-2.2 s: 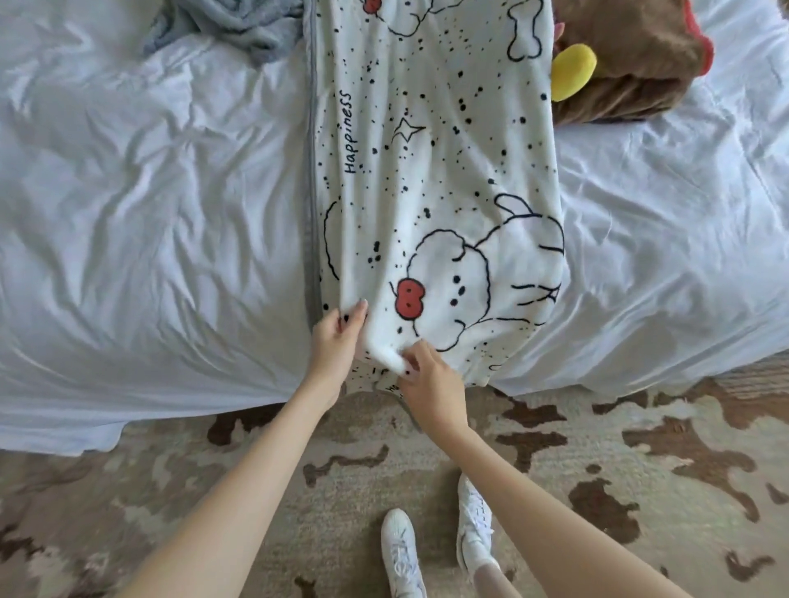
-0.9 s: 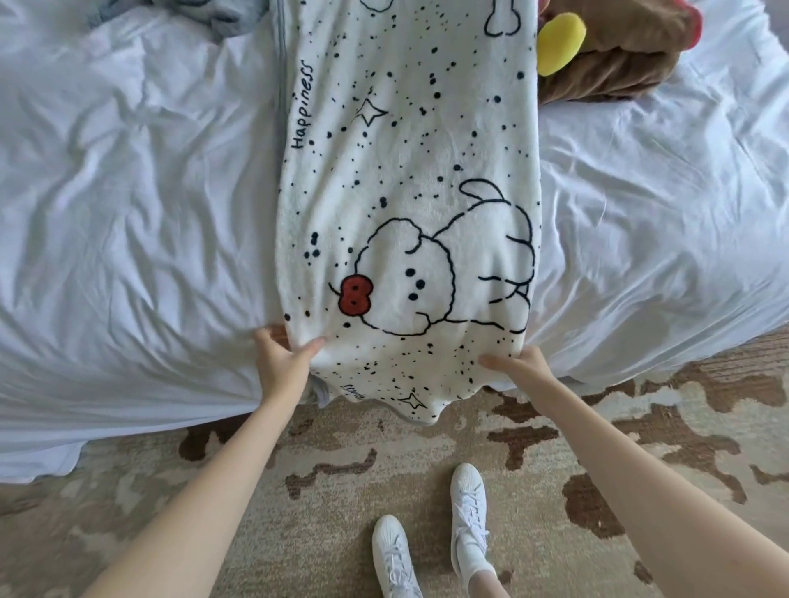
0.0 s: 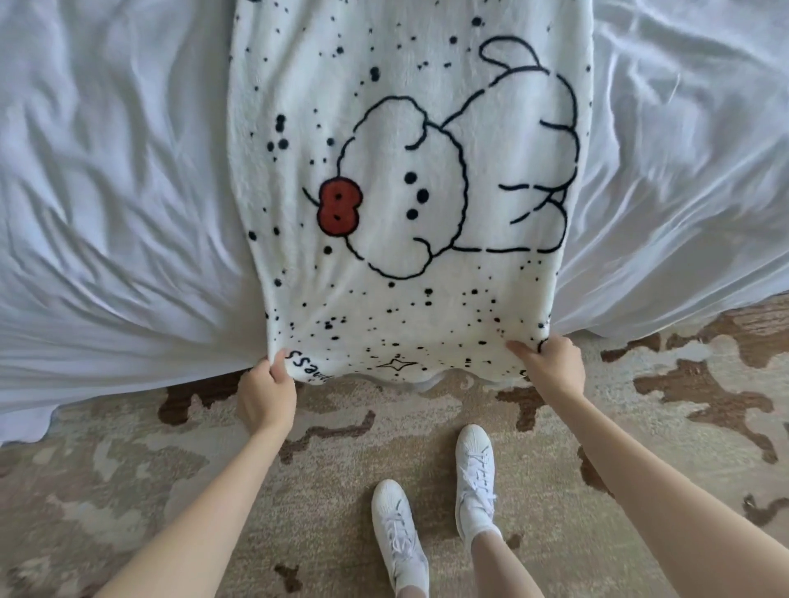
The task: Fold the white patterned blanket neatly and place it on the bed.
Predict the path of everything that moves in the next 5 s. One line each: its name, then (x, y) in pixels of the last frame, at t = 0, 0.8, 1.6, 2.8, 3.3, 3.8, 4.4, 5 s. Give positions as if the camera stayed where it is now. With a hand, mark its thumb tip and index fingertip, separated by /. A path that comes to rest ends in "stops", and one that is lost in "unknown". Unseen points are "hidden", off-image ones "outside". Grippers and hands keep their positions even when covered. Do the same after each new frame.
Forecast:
white speckled dog-print blanket: (409, 166) (411, 181) outside hidden hidden outside outside outside
left hand: (277, 349)/(282, 386) (363, 387)/(354, 382) outside unknown
right hand: (509, 344)/(529, 361) (494, 376)/(500, 364) outside unknown

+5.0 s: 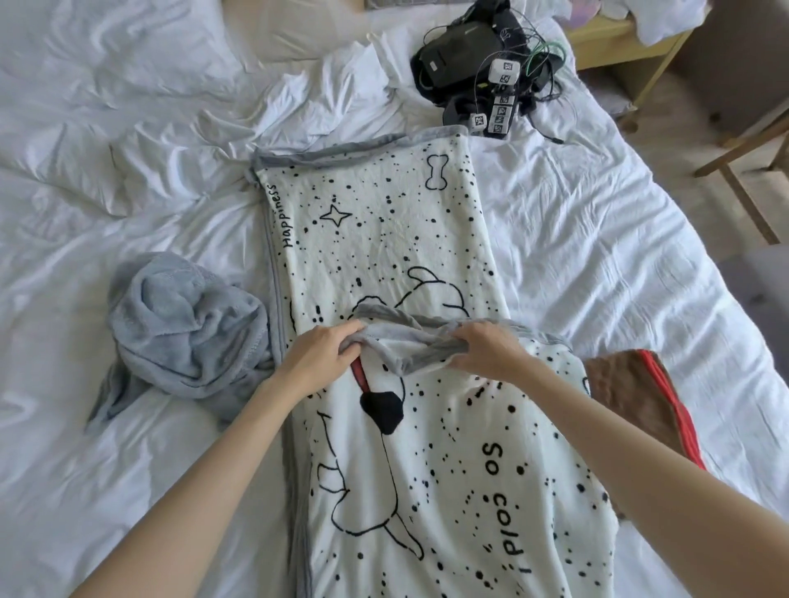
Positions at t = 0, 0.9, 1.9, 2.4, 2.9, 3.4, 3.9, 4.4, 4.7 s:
white speckled dog-print blanket: (419, 388) (448, 367) (397, 358) (400, 394) (404, 409) (402, 445) (409, 451) (417, 553) (403, 547)
left hand: (357, 341)/(363, 337) (405, 337)/(405, 310) (305, 359)/(256, 324) (315, 526)/(292, 513) (325, 591)/(296, 591) outside outside outside outside
right hand: (448, 358)/(450, 350) (611, 357)/(630, 362) (482, 305)/(515, 286) (512, 464)/(532, 447) (552, 588)/(580, 592) outside outside outside outside/(653, 588)

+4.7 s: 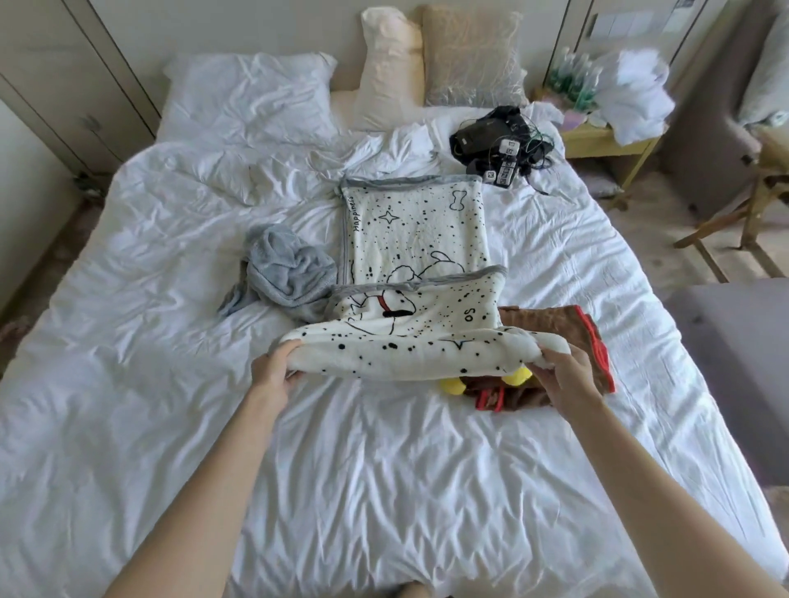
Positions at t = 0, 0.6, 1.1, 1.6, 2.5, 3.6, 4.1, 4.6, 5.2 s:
white speckled dog-print blanket: (417, 296) (412, 228) (417, 205) (417, 229) (417, 229) (415, 252) (412, 266) (412, 243) (415, 248)
left hand: (303, 340)/(293, 344) (318, 201)/(312, 204) (350, 149)/(336, 149) (361, 254)/(347, 269) (352, 267)/(336, 274) (333, 295)/(332, 294) (322, 286)/(321, 294) (339, 226)/(338, 231) (349, 225)/(338, 228)
right hand: (538, 357)/(532, 345) (508, 194)/(509, 186) (479, 137)/(494, 134) (463, 257)/(481, 258) (486, 267)/(491, 271) (482, 279)/(488, 280) (502, 270)/(504, 282) (477, 214)/(483, 224) (461, 217)/(472, 217)

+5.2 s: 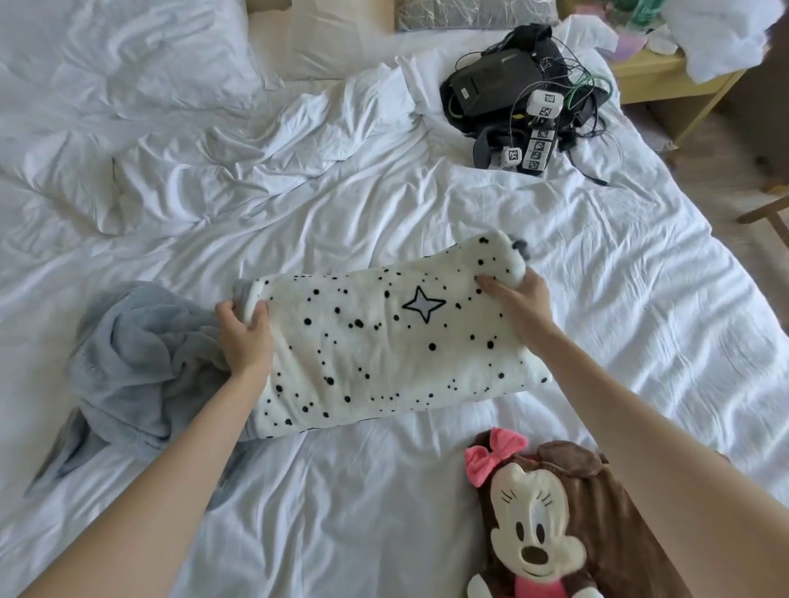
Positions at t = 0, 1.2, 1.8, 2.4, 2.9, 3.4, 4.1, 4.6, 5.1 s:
white speckled dog-print blanket: (392, 342) (343, 339) (295, 367) (285, 359) (300, 363) (298, 364) (325, 405) (335, 354) (347, 372)
left hand: (261, 302)/(243, 305) (265, 293)/(302, 294) (260, 315)/(222, 312) (239, 304)/(203, 265) (282, 322)/(274, 293) (296, 308)/(284, 286) (250, 360)/(261, 383) (301, 316)/(276, 299) (301, 345)/(300, 350)
right hand: (479, 278)/(497, 270) (346, 285)/(356, 292) (302, 382)/(269, 350) (288, 368)/(322, 316) (298, 371)/(323, 325) (318, 375)/(364, 342) (359, 349)/(402, 314) (344, 375)/(385, 377) (366, 391)/(393, 376)

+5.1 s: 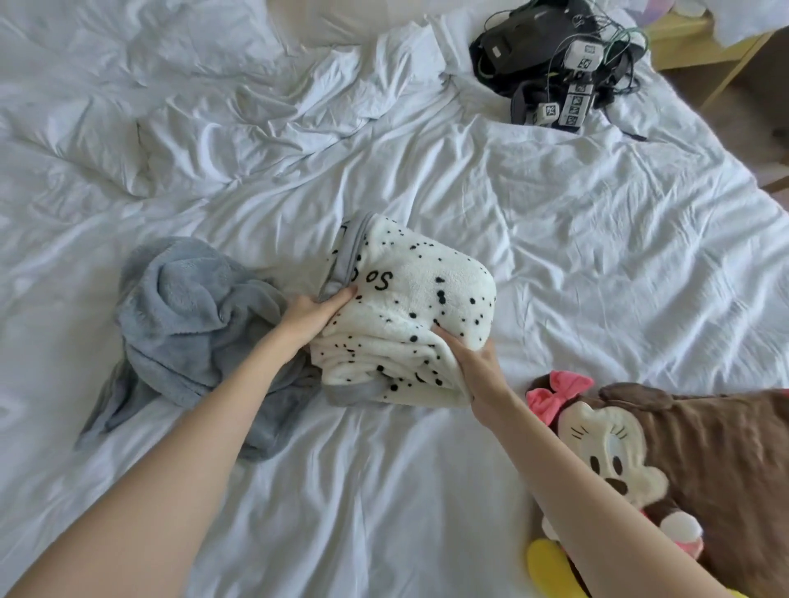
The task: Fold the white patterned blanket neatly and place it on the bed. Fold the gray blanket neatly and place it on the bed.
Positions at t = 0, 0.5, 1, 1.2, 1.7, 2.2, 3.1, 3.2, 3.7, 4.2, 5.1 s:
white speckled dog-print blanket: (404, 314) (645, 370) (721, 496) (767, 501) (695, 477) (681, 485) (747, 528) (742, 520) outside (740, 467) (740, 467)
gray fleece blanket: (197, 327) (197, 327) (197, 327) (197, 327) (197, 327) (197, 327) (197, 327) (197, 327) (197, 327) (197, 327) (255, 335)
left hand: (358, 285)/(350, 298) (633, 374)/(546, 355) (785, 546)/(652, 501) outside/(770, 361) (768, 465)/(763, 401) (755, 509)/(757, 448) outside/(736, 475) outside/(727, 467) (660, 485)/(635, 457) (265, 451)/(266, 422) (221, 360)/(216, 370)
right hand: (431, 328)/(450, 319) outside outside outside outside outside outside outside outside (379, 450)/(371, 421) (355, 357)/(360, 346)

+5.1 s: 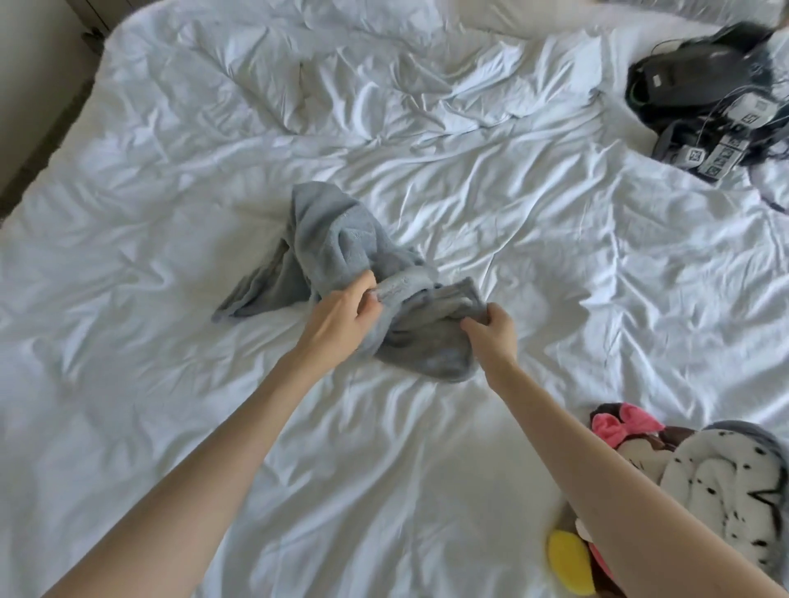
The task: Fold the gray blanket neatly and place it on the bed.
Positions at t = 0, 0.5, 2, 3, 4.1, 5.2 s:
gray fleece blanket: (357, 281) (403, 319) outside (664, 503) (585, 492) outside
left hand: (371, 294)/(367, 301) (450, 321)/(406, 264) unknown
right hand: (464, 328)/(469, 320) (507, 273)/(531, 295) unknown

